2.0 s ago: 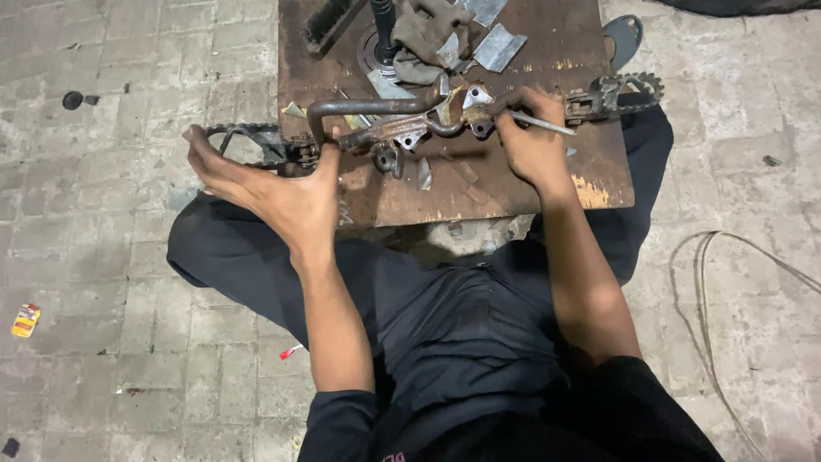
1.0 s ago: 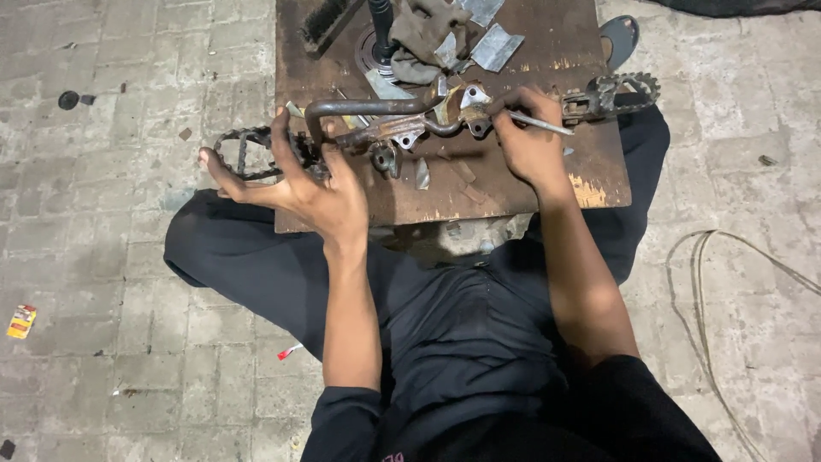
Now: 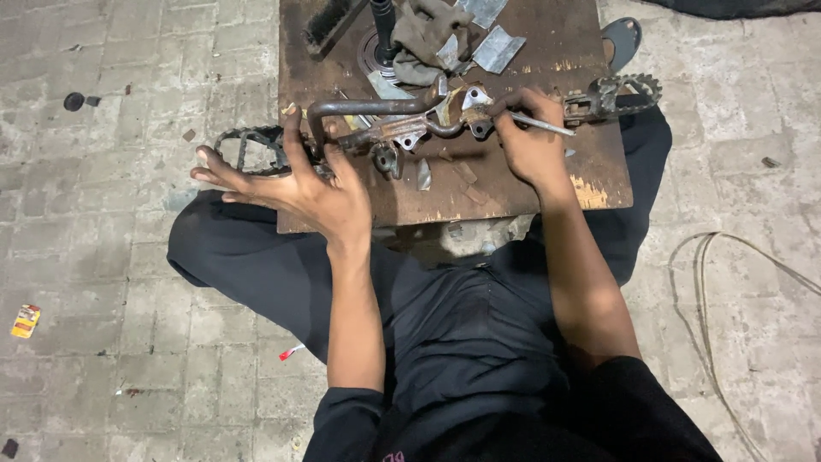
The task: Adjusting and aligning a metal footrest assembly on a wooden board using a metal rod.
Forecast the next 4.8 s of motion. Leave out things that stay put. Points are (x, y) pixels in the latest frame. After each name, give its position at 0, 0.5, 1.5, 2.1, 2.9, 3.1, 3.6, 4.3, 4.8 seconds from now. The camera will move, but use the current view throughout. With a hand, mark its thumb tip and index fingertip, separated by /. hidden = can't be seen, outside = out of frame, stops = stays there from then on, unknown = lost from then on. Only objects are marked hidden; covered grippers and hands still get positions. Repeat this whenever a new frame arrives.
thin silver metal rod: (544, 124) (544, 124) (540, 131) (540, 125) (553, 122) (546, 130) (546, 130) (544, 130) (503, 160)
left hand: (325, 144)/(294, 110) (325, 142)/(298, 109) (474, 76)/(442, 35) (479, 99)/(450, 89) (457, 62)/(434, 43) (460, 62)/(435, 42) (460, 62)/(435, 49) stops
right hand: (501, 119)/(495, 113) (499, 118)/(493, 113) (502, 124)/(498, 118) (500, 120)/(496, 117) (518, 111)/(516, 109) (510, 116)/(507, 114) (512, 114)/(507, 111) (508, 114)/(505, 111) (478, 135)/(478, 129)

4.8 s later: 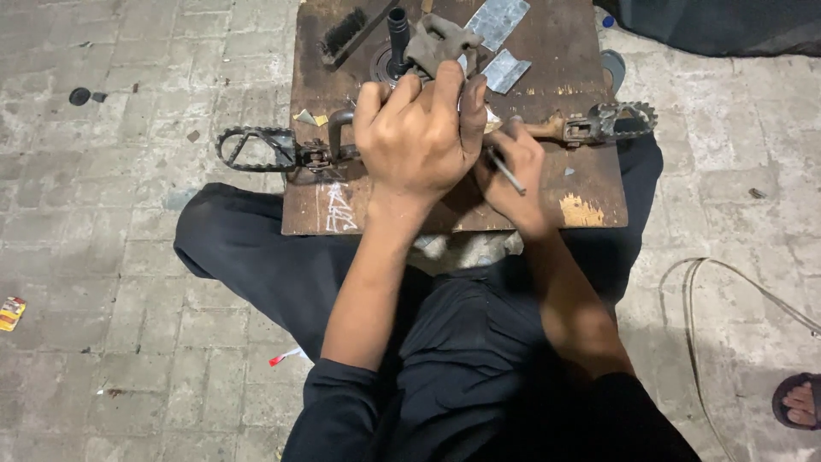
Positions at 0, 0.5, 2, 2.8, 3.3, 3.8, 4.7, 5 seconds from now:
thin silver metal rod: (507, 173) (494, 179) (549, 157) (492, 187) (501, 179) (515, 174) (524, 156) (533, 156)
left hand: (477, 76)/(449, 63) (473, 77)/(450, 70) (362, 177)/(327, 120) (350, 161)/(329, 125) (355, 171)/(350, 125) (352, 168)/(344, 133) (354, 165)/(349, 135) (355, 173)/(333, 133)
right hand: (483, 148)/(483, 142) (462, 160)/(467, 146) (522, 136)/(523, 131) (475, 185)/(477, 176) (487, 151)/(473, 159) (481, 165)/(465, 168) (511, 145)/(513, 132) (516, 142)/(500, 150)

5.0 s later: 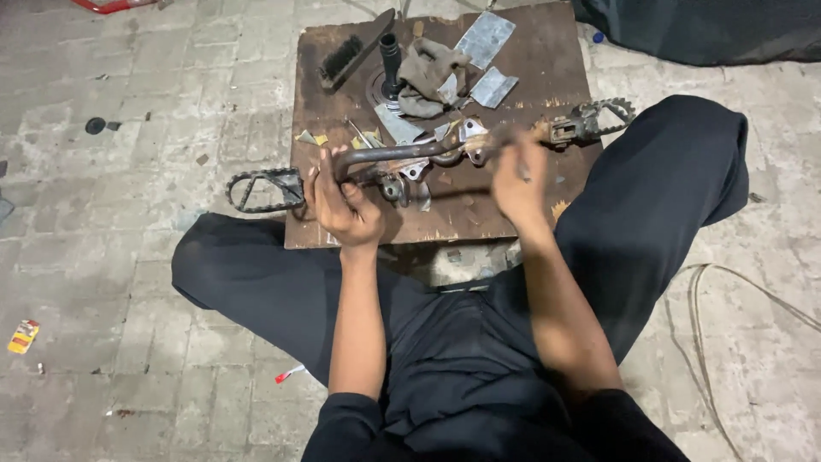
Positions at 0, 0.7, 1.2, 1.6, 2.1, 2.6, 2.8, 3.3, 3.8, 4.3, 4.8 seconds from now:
thin silver metal rod: (522, 164) (472, 194) (447, 207) (440, 212) (449, 198) (454, 199) (457, 200) (440, 211) (484, 183) (472, 196) (575, 147)
left hand: (347, 186)/(325, 149) (342, 184)/(290, 200) (346, 189)/(283, 201) (340, 189)/(312, 188) (340, 182)/(293, 183) (343, 182)/(291, 181) (343, 184)/(295, 184) (341, 190)/(312, 188) (344, 186)/(296, 184) (342, 184)/(298, 183) (348, 182)/(304, 184)
right hand: (505, 151)/(490, 159) (451, 168)/(444, 159) (430, 187)/(423, 206) (424, 188)/(417, 194) (438, 180)/(437, 195) (434, 184)/(418, 201) (432, 180)/(425, 201) (422, 192)/(420, 208) (454, 170)/(442, 170) (444, 184)/(433, 200) (568, 140)/(548, 134)

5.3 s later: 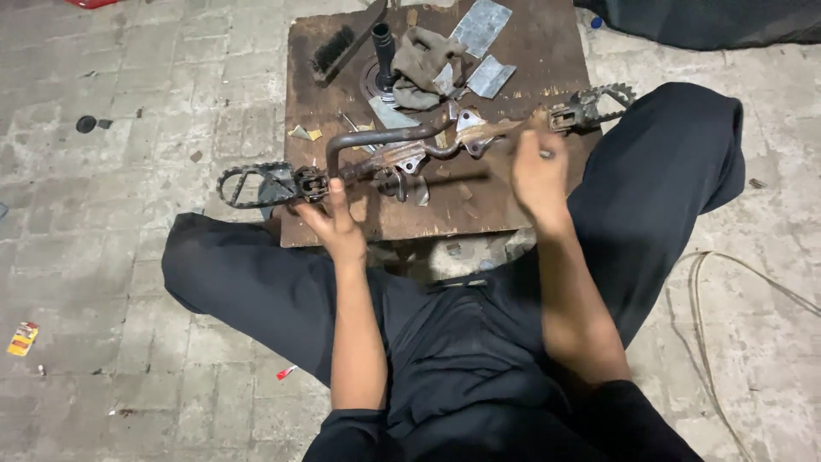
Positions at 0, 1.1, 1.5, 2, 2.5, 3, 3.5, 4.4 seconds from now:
thin silver metal rod: (545, 149) (533, 159) (519, 165) (513, 166) (515, 168) (516, 177) (510, 176) (509, 171)
right hand: (521, 139)/(514, 141) (514, 137)/(496, 145) (498, 147)/(480, 156) (499, 147)/(481, 158) (499, 148)/(482, 156) (490, 160)/(470, 168) (481, 159)/(465, 164) (489, 152)/(466, 155)

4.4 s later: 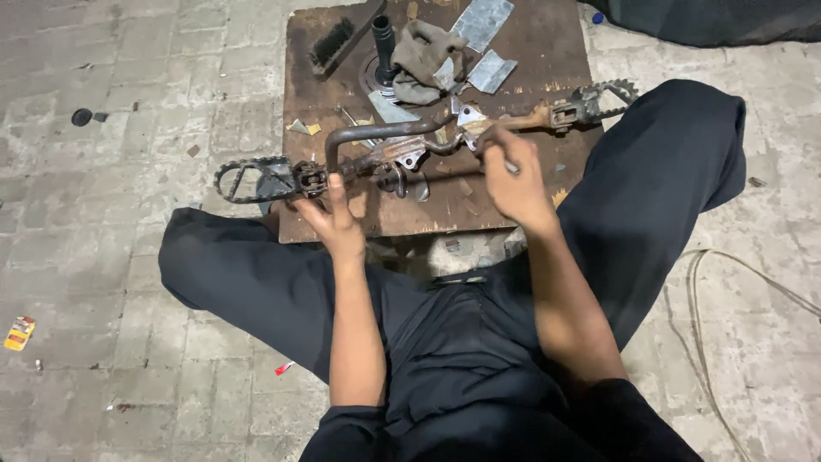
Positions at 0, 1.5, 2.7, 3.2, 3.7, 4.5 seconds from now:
thin silver metal rod: (509, 166) (513, 171) (517, 165) (500, 164) (501, 164) (491, 161)
left hand: (339, 175)/(294, 178) (337, 174)/(287, 176) (338, 174)/(288, 176) (340, 177)/(294, 183) (343, 174)/(246, 205) (341, 158)/(250, 183)
right hand: (489, 146)/(466, 150) (480, 153)/(473, 149) (497, 149)/(478, 161) (484, 139)/(473, 140) (486, 133)/(485, 139) (474, 142)/(492, 121)

